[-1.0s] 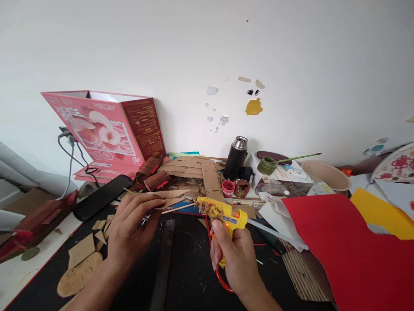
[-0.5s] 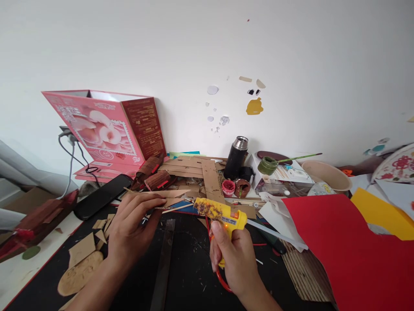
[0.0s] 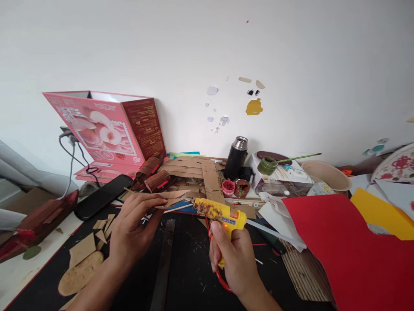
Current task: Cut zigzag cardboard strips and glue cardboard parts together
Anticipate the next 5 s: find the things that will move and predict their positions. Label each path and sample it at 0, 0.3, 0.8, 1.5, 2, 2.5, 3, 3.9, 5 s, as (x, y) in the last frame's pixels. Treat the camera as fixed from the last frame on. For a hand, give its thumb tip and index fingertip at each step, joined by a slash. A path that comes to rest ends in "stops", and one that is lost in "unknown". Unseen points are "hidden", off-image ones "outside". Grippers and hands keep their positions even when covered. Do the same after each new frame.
left hand: (162, 204)/(167, 204) (162, 205)/(168, 206) (166, 207)/(169, 209) (170, 208)/(171, 208) (167, 208)/(169, 206) (163, 204)/(168, 205) stops
right hand: (212, 220)/(216, 258) (213, 220)/(217, 258) (212, 221)/(216, 255) (213, 220)/(212, 249) (212, 220)/(212, 250) (214, 220)/(217, 258) (211, 222)/(216, 260) (214, 220)/(217, 261) (215, 217)/(217, 257)

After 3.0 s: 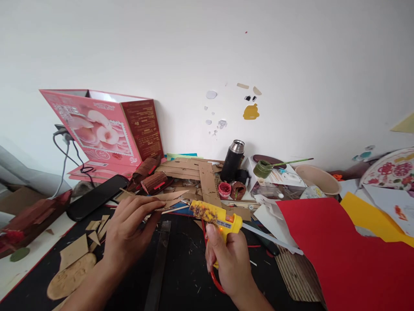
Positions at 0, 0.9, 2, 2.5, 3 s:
left hand: (159, 205)/(166, 205) (158, 205)/(165, 206) (158, 206)/(165, 205) (158, 207)/(161, 209) (165, 212)/(166, 209)
right hand: (207, 223)/(211, 261) (210, 221)/(212, 262) (211, 218)/(212, 258) (210, 218)/(209, 251) (211, 216)/(207, 248)

